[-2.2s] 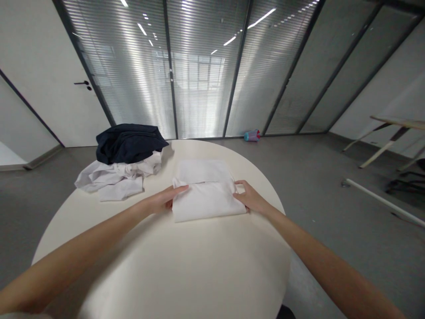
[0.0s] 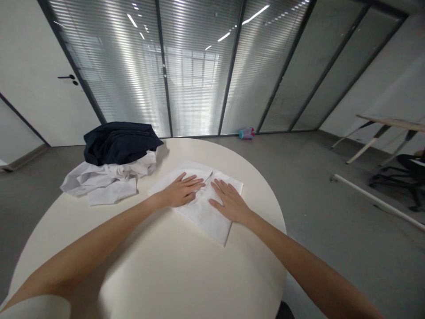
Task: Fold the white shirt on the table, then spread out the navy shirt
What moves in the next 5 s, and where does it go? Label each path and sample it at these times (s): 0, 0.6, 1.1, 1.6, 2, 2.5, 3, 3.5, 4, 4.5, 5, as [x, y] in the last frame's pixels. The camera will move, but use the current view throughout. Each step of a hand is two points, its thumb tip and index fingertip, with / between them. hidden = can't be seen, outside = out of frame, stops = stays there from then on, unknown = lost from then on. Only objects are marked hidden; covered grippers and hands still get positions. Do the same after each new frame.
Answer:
left hand: [195, 194]/[206, 187] [203, 182]/[208, 175] [199, 183]/[204, 174] [231, 233]/[237, 217] [227, 237]/[236, 222] [219, 218]/[221, 194] [224, 217]/[221, 191] [209, 195]/[199, 173] [201, 192]/[198, 176] [184, 184]/[185, 172] [179, 185]/[181, 175]
right hand: [210, 201]/[211, 183] [218, 170]/[218, 168] [211, 167]/[213, 166] [211, 168]/[213, 168] [213, 169]/[213, 168] [216, 169]/[215, 171] [206, 175]/[204, 170] [213, 169]/[210, 164] [207, 175]/[204, 169] [201, 183]/[197, 175] [210, 175]/[207, 171]

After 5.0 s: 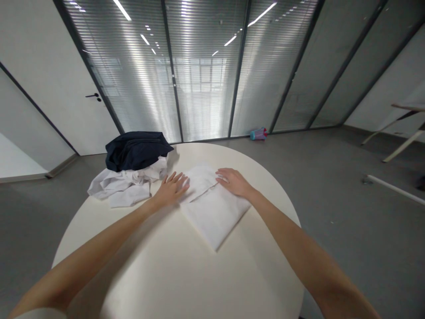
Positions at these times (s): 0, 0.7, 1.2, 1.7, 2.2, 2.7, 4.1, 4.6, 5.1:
folded white shirt: [209, 200] [219, 206] [210, 227] [211, 226] [225, 215] [224, 217] [227, 254] [225, 218] [225, 212]
left hand: [189, 188]/[190, 179] [186, 251]/[196, 249] [163, 255]/[175, 255] [168, 235]/[179, 231] [211, 249]/[224, 225] [184, 256]/[207, 225] [179, 288]/[199, 250] [194, 218]/[197, 216] [202, 197]/[199, 176]
right hand: [219, 179]/[216, 174] [248, 228]/[237, 204] [249, 233]/[229, 222] [248, 231]/[228, 228] [258, 230]/[247, 215] [274, 246]/[252, 234] [272, 263]/[253, 246] [259, 227]/[255, 224] [251, 201]/[252, 179]

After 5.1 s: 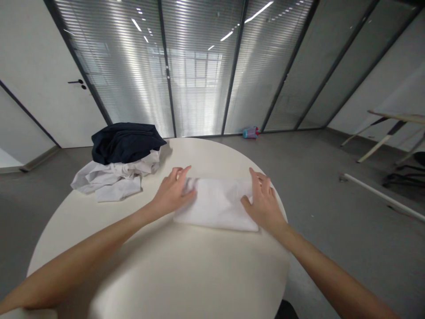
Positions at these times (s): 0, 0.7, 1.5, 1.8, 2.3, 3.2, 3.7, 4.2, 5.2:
folded white shirt: [217, 205] [217, 203] [215, 186] [215, 181] [209, 180] [210, 183] [197, 183] [210, 172] [237, 173]
left hand: [195, 190]/[193, 170] [207, 180]/[198, 185] [202, 177]/[193, 175] [193, 186]/[196, 186] [203, 195]/[207, 183] [213, 196]/[207, 169] [206, 183]/[201, 168] [179, 185]/[180, 176] [146, 176]/[149, 169]
right hand: [243, 195]/[244, 173] [220, 189]/[218, 182] [235, 173]/[235, 170] [236, 188]/[230, 187] [216, 195]/[210, 184] [204, 181]/[207, 168] [207, 181]/[207, 167] [214, 172]/[217, 162] [227, 159]/[234, 155]

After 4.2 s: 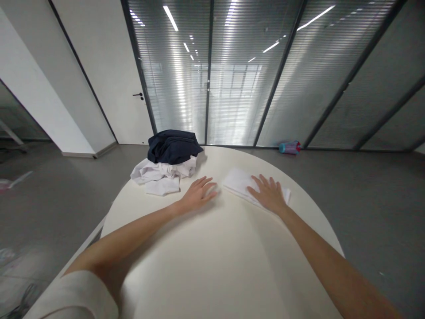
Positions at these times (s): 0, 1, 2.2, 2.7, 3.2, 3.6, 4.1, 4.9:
folded white shirt: [256, 189] [287, 196] [299, 212] stops
navy shirt: [173, 146] [173, 146] [229, 183] [213, 194] [219, 234] [229, 255] [236, 261] [237, 262]
left hand: [215, 194]/[216, 185] [189, 180]/[191, 174] [223, 215]/[233, 200] [156, 200]/[161, 200] [170, 197]/[171, 188] [195, 223]/[202, 209] [160, 246]/[169, 238] [206, 183]/[203, 181]
right hand: [249, 187]/[253, 177] [266, 176]/[274, 173] unknown

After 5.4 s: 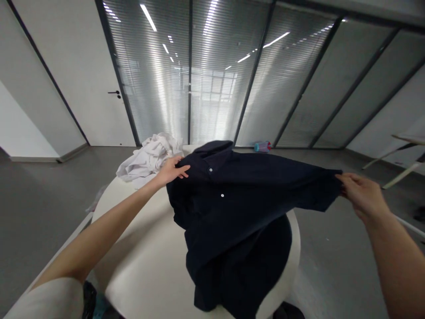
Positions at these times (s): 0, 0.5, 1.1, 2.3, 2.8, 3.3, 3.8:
navy shirt: [236, 213] [236, 228] [234, 229] [241, 133] [202, 232] [201, 224] [205, 232]

